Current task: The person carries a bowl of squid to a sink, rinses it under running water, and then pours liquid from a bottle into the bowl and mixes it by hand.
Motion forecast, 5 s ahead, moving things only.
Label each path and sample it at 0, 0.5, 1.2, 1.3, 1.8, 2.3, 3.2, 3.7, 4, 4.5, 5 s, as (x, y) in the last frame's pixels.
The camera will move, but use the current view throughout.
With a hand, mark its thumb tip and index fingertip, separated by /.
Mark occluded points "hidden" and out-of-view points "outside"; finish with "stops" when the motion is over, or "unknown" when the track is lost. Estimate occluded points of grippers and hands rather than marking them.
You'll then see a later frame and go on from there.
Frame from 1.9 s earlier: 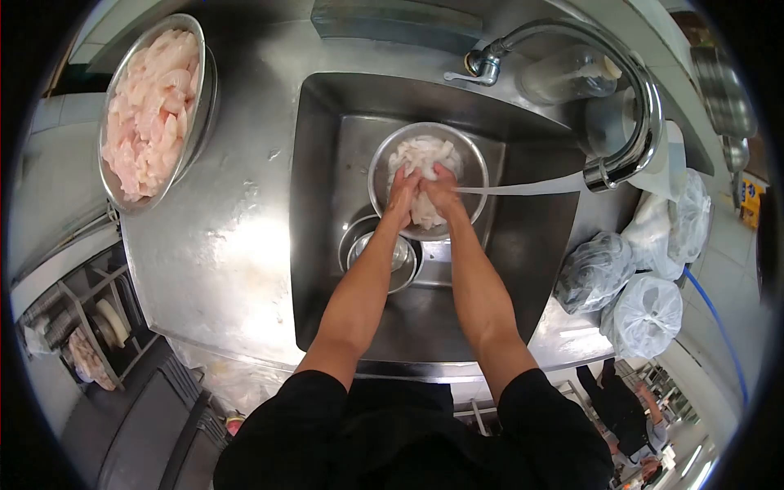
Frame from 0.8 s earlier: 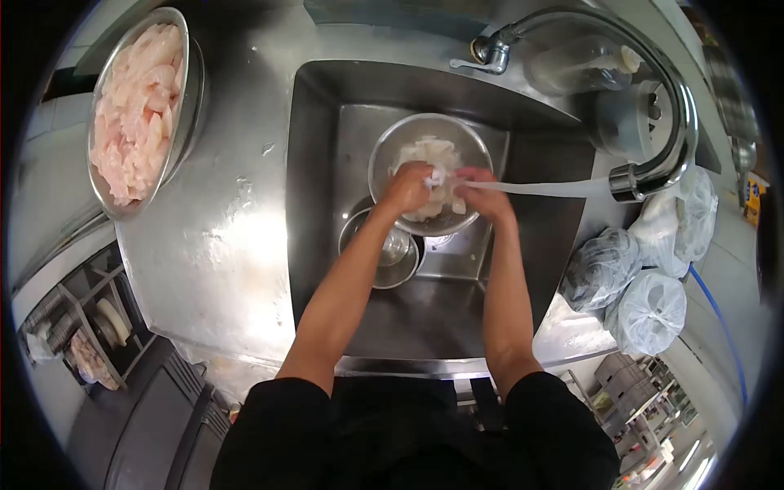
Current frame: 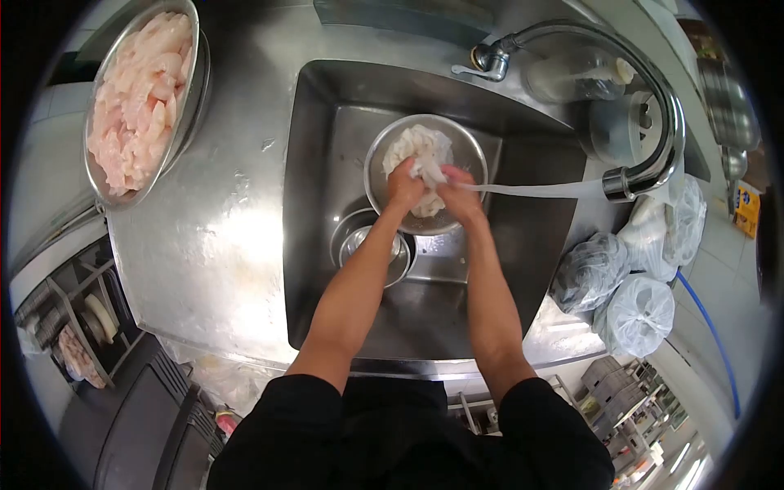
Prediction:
left hand: (429, 177)/(418, 156) (429, 188)/(409, 162) (418, 171)/(408, 153) (415, 175)/(414, 157) (433, 162)/(430, 168) (426, 173)/(416, 137) (429, 187)/(425, 168) (443, 192)/(425, 158) (427, 161)/(422, 153) (440, 223)/(449, 200) (433, 186)/(423, 155)
right hand: (439, 179)/(439, 164) (448, 190)/(445, 175) (427, 176)/(436, 157) (433, 174)/(439, 154) (432, 181)/(437, 168) (439, 172)/(448, 145) (435, 175)/(439, 161) (442, 182)/(441, 153) (438, 174)/(442, 164) (423, 166)/(413, 146) (433, 180)/(443, 158)

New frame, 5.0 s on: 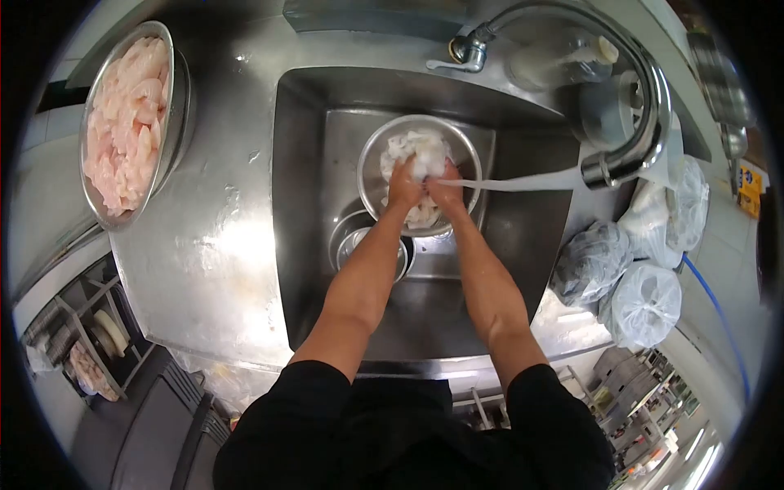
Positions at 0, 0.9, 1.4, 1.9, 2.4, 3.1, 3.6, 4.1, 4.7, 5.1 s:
left hand: (426, 183)/(413, 154) (419, 190)/(404, 154) (434, 184)/(431, 169) (445, 180)/(445, 168) (419, 174)/(397, 141) (407, 165)/(412, 150) (392, 162)/(385, 164) (416, 174)/(408, 172) (402, 177)/(403, 157) (399, 174)/(385, 154)
right hand: (425, 178)/(434, 155) (424, 159)/(430, 136) (470, 199)/(490, 184) (461, 206)/(461, 203) (441, 182)/(452, 163) (427, 171)/(422, 156) (432, 173)/(442, 164) (427, 173)/(430, 168) (436, 168)/(436, 160) (432, 175)/(438, 160)

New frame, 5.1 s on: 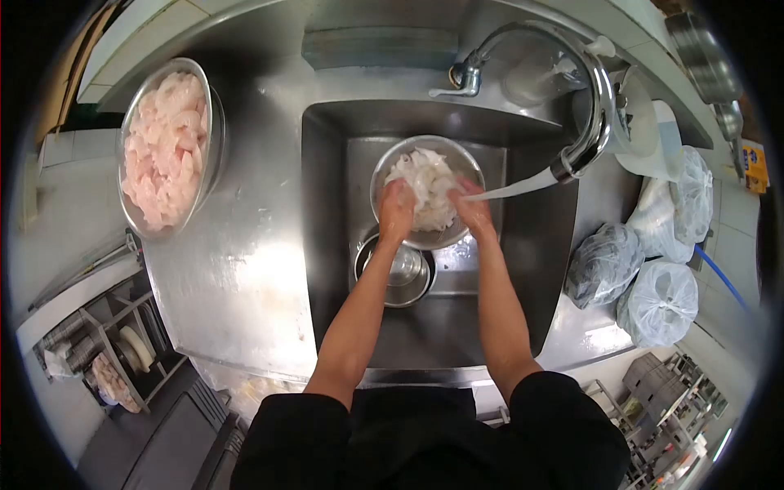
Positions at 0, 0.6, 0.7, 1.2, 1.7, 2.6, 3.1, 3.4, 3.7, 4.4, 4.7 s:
left hand: (416, 194)/(402, 177) (423, 187)/(415, 182) (424, 189)/(407, 174) (428, 186)/(431, 183) (418, 192)/(418, 180) (440, 178)/(413, 157) (453, 190)/(461, 184) (442, 207)/(455, 187) (460, 192)/(457, 187) (431, 194)/(429, 175) (435, 196)/(433, 169)
right hand: (446, 194)/(452, 180) (436, 195)/(434, 181) (443, 193)/(439, 177) (436, 198)/(434, 193) (441, 196)/(444, 169) (471, 186)/(483, 183) (484, 200)/(491, 192) (470, 200)/(474, 189) (474, 205)/(483, 190) (442, 187)/(437, 171) (457, 187)/(450, 179)

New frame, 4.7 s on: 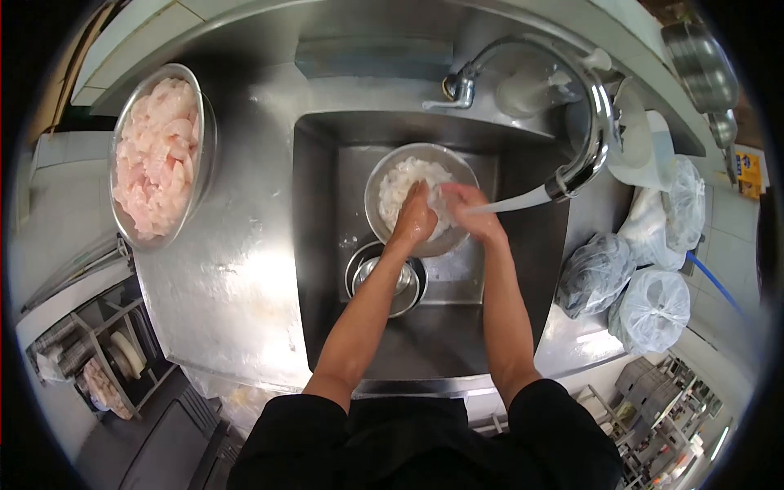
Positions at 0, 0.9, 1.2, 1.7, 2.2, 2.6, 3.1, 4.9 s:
steel colander bowl of squid: (421, 198) (421, 198) (421, 198) (421, 198) (421, 198) (422, 203) (402, 210) (411, 211)
chrome faucet lever: (441, 104) (441, 104) (441, 104) (441, 104) (441, 104) (439, 105) (465, 89) (465, 89)
small steel bowl: (388, 283) (388, 283) (388, 283) (388, 283) (388, 283) (388, 283) (388, 283) (445, 203)
left hand: (426, 207)/(424, 181) (433, 182)/(448, 178) (428, 183)/(433, 189) (427, 197)/(416, 183) (460, 205)/(453, 196) (408, 189)/(393, 171) (378, 251)/(373, 245) (382, 253)/(378, 245)
right hand: (448, 199)/(442, 191) (444, 190)/(436, 190) (447, 202)/(442, 187) (437, 195)/(430, 183) (470, 190)/(467, 192) (443, 114)/(441, 97) (484, 224)/(485, 214) (439, 259)/(436, 244)

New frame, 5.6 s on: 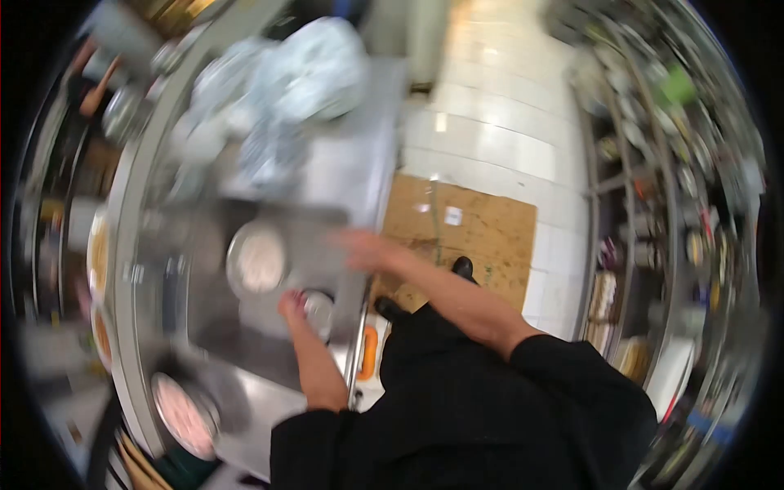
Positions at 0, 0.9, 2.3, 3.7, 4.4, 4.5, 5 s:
large plastic bottle of amber liquid: hidden hidden (580, 161) (465, 210) (304, 211) (294, 214) (271, 238)
yellow bottle cap: hidden hidden (605, 152) (455, 270) (239, 360) (229, 361) (201, 353)
left hand: (286, 290)/(288, 286) (500, 196)/(503, 197) (593, 158)/(595, 159) (474, 275)/(465, 254) (241, 358)/(233, 353) (228, 360)/(222, 355) (204, 350)/(198, 343)
right hand: (350, 261)/(325, 240) (594, 223)/(593, 229) (591, 149)/(587, 152) (498, 204)/(456, 181) (274, 232)/(254, 211) (260, 233)/(243, 209) (242, 244)/(231, 217)

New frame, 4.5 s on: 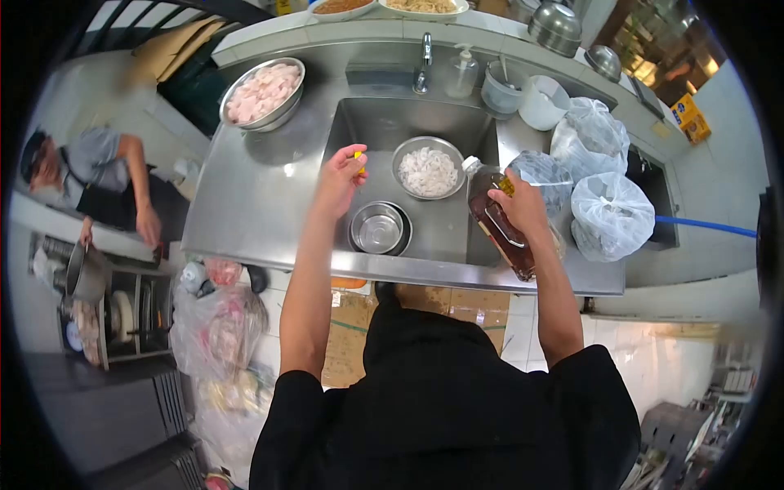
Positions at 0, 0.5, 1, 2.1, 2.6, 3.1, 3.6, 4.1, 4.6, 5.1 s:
steel colander bowl of squid: (428, 168) (428, 168) (428, 168) (428, 168) (428, 168) (428, 168) (428, 168) (426, 173) (420, 182) (426, 176)
large plastic bottle of amber liquid: (505, 220) (484, 201) (476, 190) (378, 164) (216, 168) (200, 184) stops
yellow bottle cap: (359, 157) (359, 124) (366, 122) hidden (184, 145) (166, 154) stops
left hand: (363, 158)/(365, 149) (364, 127)/(368, 120) (372, 124)/(374, 125) (354, 128)/(348, 124) (188, 141)/(187, 132) (303, 238)/(267, 236) (367, 113)/(356, 111) (411, 189)/(403, 193) (392, 193)/(393, 192) (399, 185)/(399, 182)
right hand: (493, 193)/(509, 172) (478, 172)/(499, 158) (473, 162)/(493, 147) (391, 160)/(412, 146) (217, 152)/(232, 140) (318, 172)/(321, 171) (429, 189)/(431, 184) (421, 173)/(428, 162) (416, 175)/(413, 169) (423, 183)/(416, 172)

